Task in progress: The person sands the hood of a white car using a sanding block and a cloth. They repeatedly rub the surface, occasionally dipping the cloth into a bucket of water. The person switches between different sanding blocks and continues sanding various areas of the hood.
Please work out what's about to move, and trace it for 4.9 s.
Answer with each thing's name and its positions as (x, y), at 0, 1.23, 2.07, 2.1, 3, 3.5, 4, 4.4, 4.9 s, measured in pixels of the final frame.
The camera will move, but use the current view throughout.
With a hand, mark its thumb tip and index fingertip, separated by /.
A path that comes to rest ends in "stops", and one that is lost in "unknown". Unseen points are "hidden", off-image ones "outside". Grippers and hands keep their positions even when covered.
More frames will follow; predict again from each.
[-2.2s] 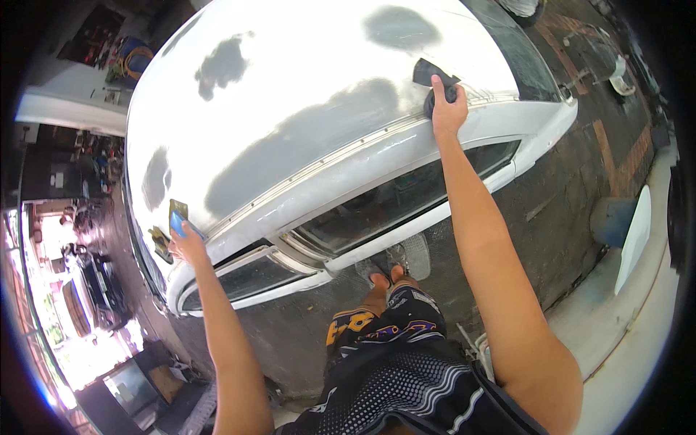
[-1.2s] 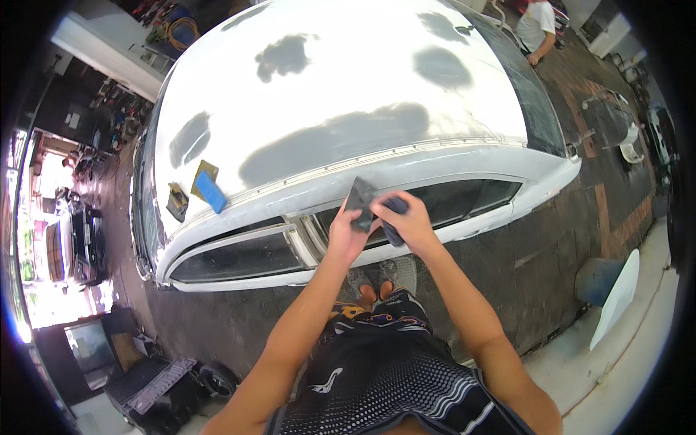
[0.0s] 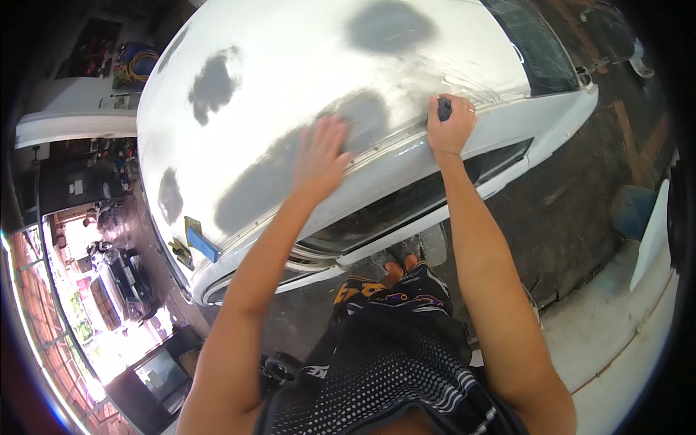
black sandpaper sheet: (329, 126) (358, 97) (352, 109) (365, 97) (374, 76) (371, 90) (336, 102) (355, 88) (337, 122)
left hand: (347, 152)/(341, 121) (374, 135)/(366, 102) (361, 144)/(351, 114) (378, 132)/(371, 102) (388, 105)/(381, 79) (389, 119)/(383, 92) (355, 120)/(346, 97) (373, 112)/(368, 87) (357, 147)/(352, 120)

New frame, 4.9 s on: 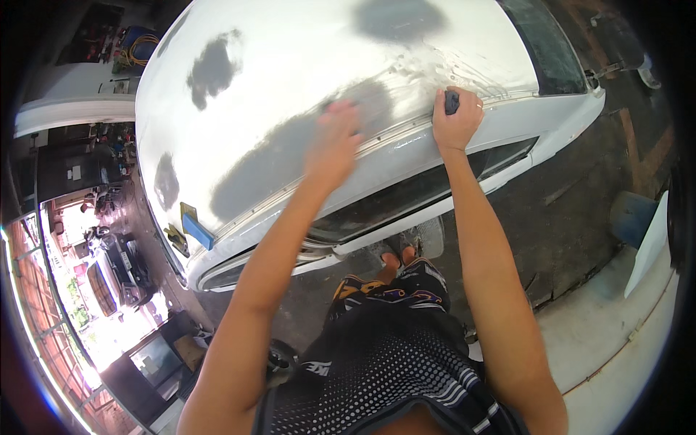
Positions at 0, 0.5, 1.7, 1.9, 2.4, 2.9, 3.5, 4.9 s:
black sandpaper sheet: (337, 110) (298, 127) (231, 197) (315, 143) (359, 122) (386, 106) (289, 163) (208, 197)
dark cloth: (451, 102) (454, 102) (432, 97) (428, 102) (435, 104) (430, 104) (438, 109) (450, 102)
left hand: (357, 135)/(353, 108) (332, 142)/(321, 117) (245, 211)/(232, 192) (326, 167)/(328, 140) (367, 145)/(378, 120) (383, 139)/(393, 111) (307, 181)/(311, 153) (212, 194)/(210, 190)
right hand: (436, 89)/(447, 85) (441, 91)/(451, 88) (417, 88)/(427, 85) (415, 94)/(428, 89) (423, 92)/(434, 90) (419, 94)/(431, 91) (428, 97)/(441, 94) (440, 89)/(449, 84)

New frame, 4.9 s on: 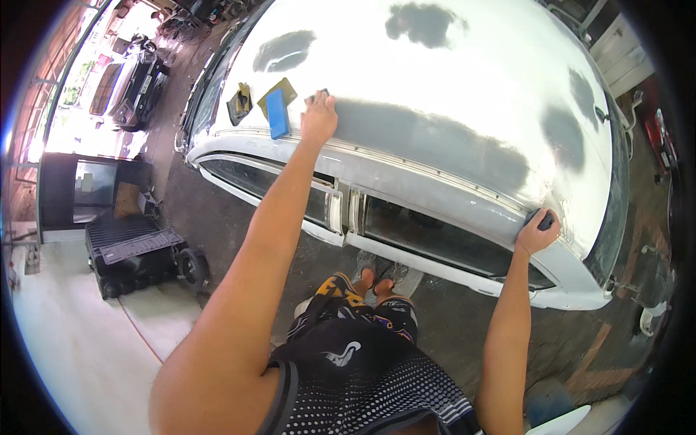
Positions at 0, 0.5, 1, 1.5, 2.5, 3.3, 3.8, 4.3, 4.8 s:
black sandpaper sheet: (320, 98) (353, 149) (320, 92) (378, 107) (350, 95) (348, 111) (355, 119) (315, 122) (360, 126)
dark cloth: (541, 220) (440, 159) (423, 133) (538, 203) stops
left hand: (330, 99)/(324, 95) (336, 144)/(340, 128) (329, 97)/(319, 87) (400, 123)/(387, 99) (376, 111)/(360, 91) (370, 123)/(354, 106) (385, 128)/(360, 113) (347, 109)/(317, 113) (386, 124)/(370, 119)
right hand: (544, 206)/(550, 209) (433, 138)/(442, 135) (421, 109)/(433, 122) (546, 186)/(549, 197) (542, 187)/(546, 195) (545, 187)/(549, 196) stops

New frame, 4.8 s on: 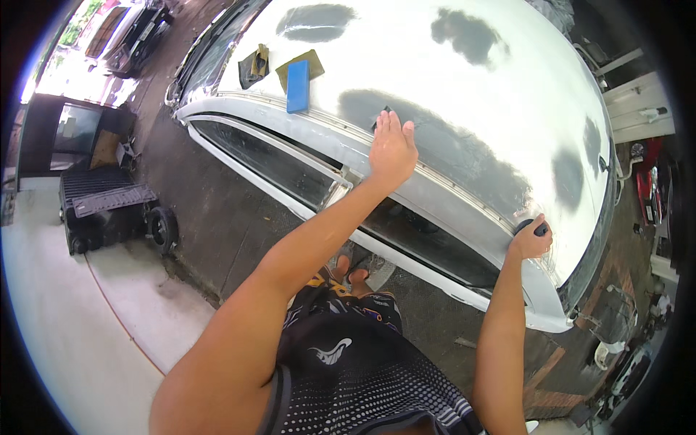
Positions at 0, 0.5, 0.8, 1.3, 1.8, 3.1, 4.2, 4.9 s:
blue sanding block: (298, 86) (298, 86) (298, 86) (305, 76) (291, 86) (429, 232) (407, 130) (370, 110)
black sandpaper sheet: (383, 120) (418, 165) (486, 186) (454, 230) (430, 259) (439, 223) (394, 133) hidden
left hand: (411, 124)/(394, 114) (401, 135)/(416, 148) (350, 151)/(346, 140) (311, 97)/(295, 88) (286, 93)/(298, 96) (417, 245)/(425, 219) (305, 96)/(287, 83) (308, 98)/(292, 85)
right hand: (541, 214)/(542, 222) (415, 156)/(423, 146) (483, 175)/(494, 173) (471, 229)/(465, 223) (444, 260)/(439, 252) (420, 219)/(433, 218) (396, 147)/(386, 136) (368, 128)/(350, 123)

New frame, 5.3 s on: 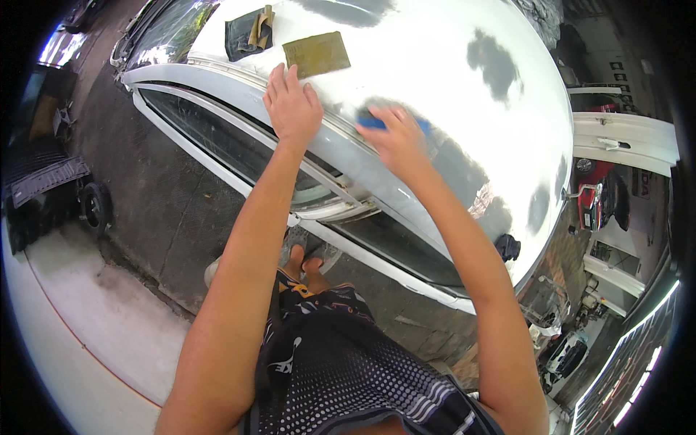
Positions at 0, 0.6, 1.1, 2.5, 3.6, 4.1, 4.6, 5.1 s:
blue sanding block: (391, 123) (402, 114) (412, 89) (400, 119) (444, 156) (460, 173) (437, 150) (428, 139)
black sandpaper sheet: hidden (377, 107) (385, 80) hidden hidden hidden hidden hidden
right hand: (374, 139)/(361, 129) (379, 125)/(373, 111) (389, 94)/(384, 79) (384, 136)/(373, 128) (426, 162)/(422, 151) (441, 181)/(437, 171) (417, 160)/(413, 151) (403, 146)/(398, 134)

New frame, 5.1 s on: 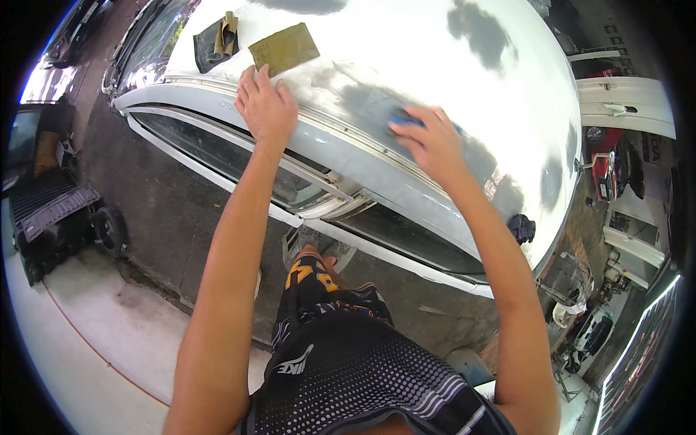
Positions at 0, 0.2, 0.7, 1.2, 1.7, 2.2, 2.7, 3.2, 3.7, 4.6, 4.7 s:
blue sanding block: (422, 122) (392, 98) (377, 106) (394, 112) (405, 210) (464, 187) (464, 164) (484, 175) (496, 176) (490, 200) (505, 203)
black sandpaper sheet: hidden hidden hidden hidden (424, 196) (477, 189) (471, 178) (486, 191) (491, 192) (485, 214) (505, 215)
dark cloth: (522, 228) (522, 228) (522, 228) (522, 228) (522, 228) (522, 228) (522, 229) (530, 220) (525, 243) stops
left hand: (282, 80)/(266, 64) (286, 82)/(270, 66) (290, 80)/(273, 64) (290, 79)/(270, 61) (376, 198)/(388, 172) (447, 196)/(477, 179) (452, 176)/(481, 174) (472, 185)/(490, 190) (487, 183)/(501, 194) (484, 210)/(496, 214) (491, 210)/(505, 217)
right hand: (396, 133)/(389, 120) (371, 116)/(363, 103) (360, 127)/(348, 116) (373, 126)/(362, 113) (411, 195)/(438, 191) (481, 199)/(463, 202) (511, 206)/(518, 213) (532, 206)/(526, 209) (529, 229)/(526, 234) stops

